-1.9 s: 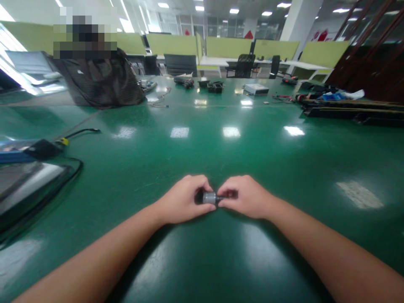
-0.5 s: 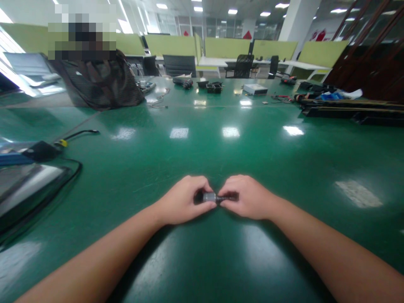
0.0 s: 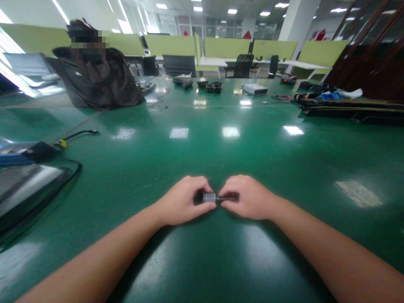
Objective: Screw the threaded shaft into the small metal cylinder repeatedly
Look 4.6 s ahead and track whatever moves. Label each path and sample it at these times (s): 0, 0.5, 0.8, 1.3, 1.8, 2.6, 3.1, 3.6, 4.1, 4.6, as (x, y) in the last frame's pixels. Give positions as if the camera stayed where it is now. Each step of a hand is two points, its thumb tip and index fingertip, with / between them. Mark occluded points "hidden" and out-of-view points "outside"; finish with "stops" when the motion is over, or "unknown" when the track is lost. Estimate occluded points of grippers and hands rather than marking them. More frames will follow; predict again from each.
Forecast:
small dark nut: (222, 199) (224, 199) (226, 199) (232, 198) (235, 197) (222, 199) stops
right hand: (223, 204)/(220, 202) (225, 204)/(222, 202) (229, 204)/(226, 201) (234, 203)/(232, 201) (237, 202)/(234, 200) (225, 204)/(220, 201) stops

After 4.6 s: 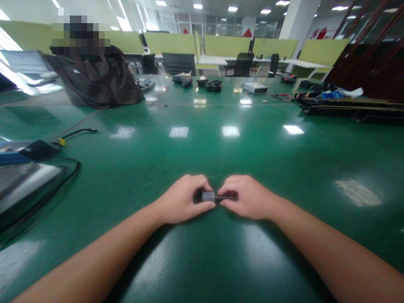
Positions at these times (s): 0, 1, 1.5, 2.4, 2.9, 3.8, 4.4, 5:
small dark nut: (221, 198) (224, 197) (234, 195) (223, 197) (219, 197) (220, 197) (222, 198) (228, 197)
right hand: (223, 203)/(220, 201) (226, 202)/(223, 201) (235, 200)/(232, 198) (225, 203)/(220, 198) (222, 201)/(217, 199) (221, 202)/(218, 201) (224, 203)/(220, 201) (231, 201)/(228, 200)

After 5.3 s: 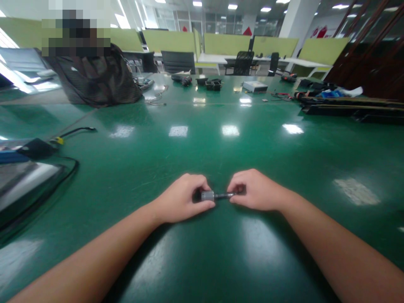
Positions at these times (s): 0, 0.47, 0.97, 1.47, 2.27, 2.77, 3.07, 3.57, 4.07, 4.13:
small dark nut: (230, 194) (237, 194) (222, 195) (220, 196) (220, 196) (223, 197) (227, 197) (236, 194) stops
right hand: (233, 200)/(230, 197) (240, 200)/(237, 197) (225, 203)/(221, 196) (221, 201)/(218, 199) (223, 201)/(219, 200) (226, 202)/(223, 201) (230, 201)/(228, 200) (239, 198)/(237, 196) (238, 201)/(235, 198) (237, 200)/(234, 198)

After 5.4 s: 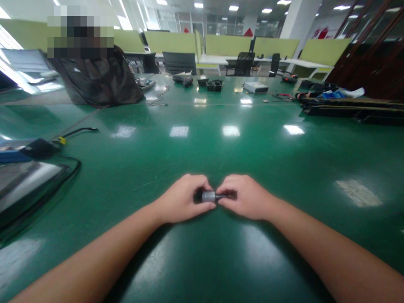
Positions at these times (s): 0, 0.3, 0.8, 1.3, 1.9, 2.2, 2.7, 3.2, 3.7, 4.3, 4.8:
small dark nut: (218, 197) (218, 197) (219, 196) (221, 197) (225, 197) (229, 197) (237, 196) (226, 195) (219, 198) stops
right hand: (220, 201)/(217, 200) (218, 202)/(216, 200) (220, 201)/(217, 200) (223, 203)/(220, 202) (229, 203)/(227, 200) (231, 202)/(229, 201) (239, 202)/(237, 198) (226, 200)/(225, 196) (222, 203)/(218, 199) stops

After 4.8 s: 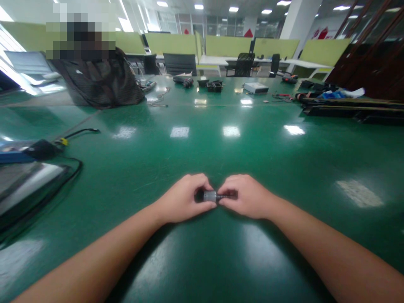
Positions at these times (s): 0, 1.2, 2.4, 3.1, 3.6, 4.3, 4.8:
small dark nut: (220, 197) (223, 197) (238, 194) (234, 196) (218, 195) stops
right hand: (221, 202)/(219, 201) (225, 201)/(222, 200) (241, 199)/(239, 195) (234, 203)/(232, 199) (218, 201)/(216, 197) (220, 202)/(217, 201) (222, 202)/(218, 201)

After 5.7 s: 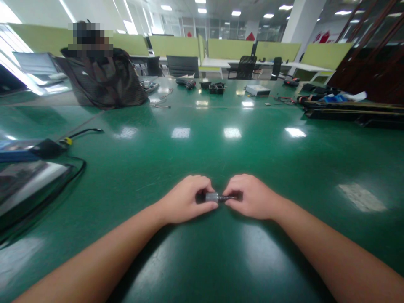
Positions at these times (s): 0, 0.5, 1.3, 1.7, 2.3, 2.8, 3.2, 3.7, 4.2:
small dark nut: (225, 198) (231, 198) (227, 196) (224, 197) (222, 197) (222, 198) (224, 198) (227, 197) (243, 195)
right hand: (228, 203)/(224, 202) (235, 202)/(232, 201) (227, 201)/(226, 197) (226, 201)/(220, 198) (224, 202)/(220, 200) (224, 202)/(222, 201) (226, 202)/(222, 201) (230, 202)/(227, 201) (245, 199)/(243, 195)

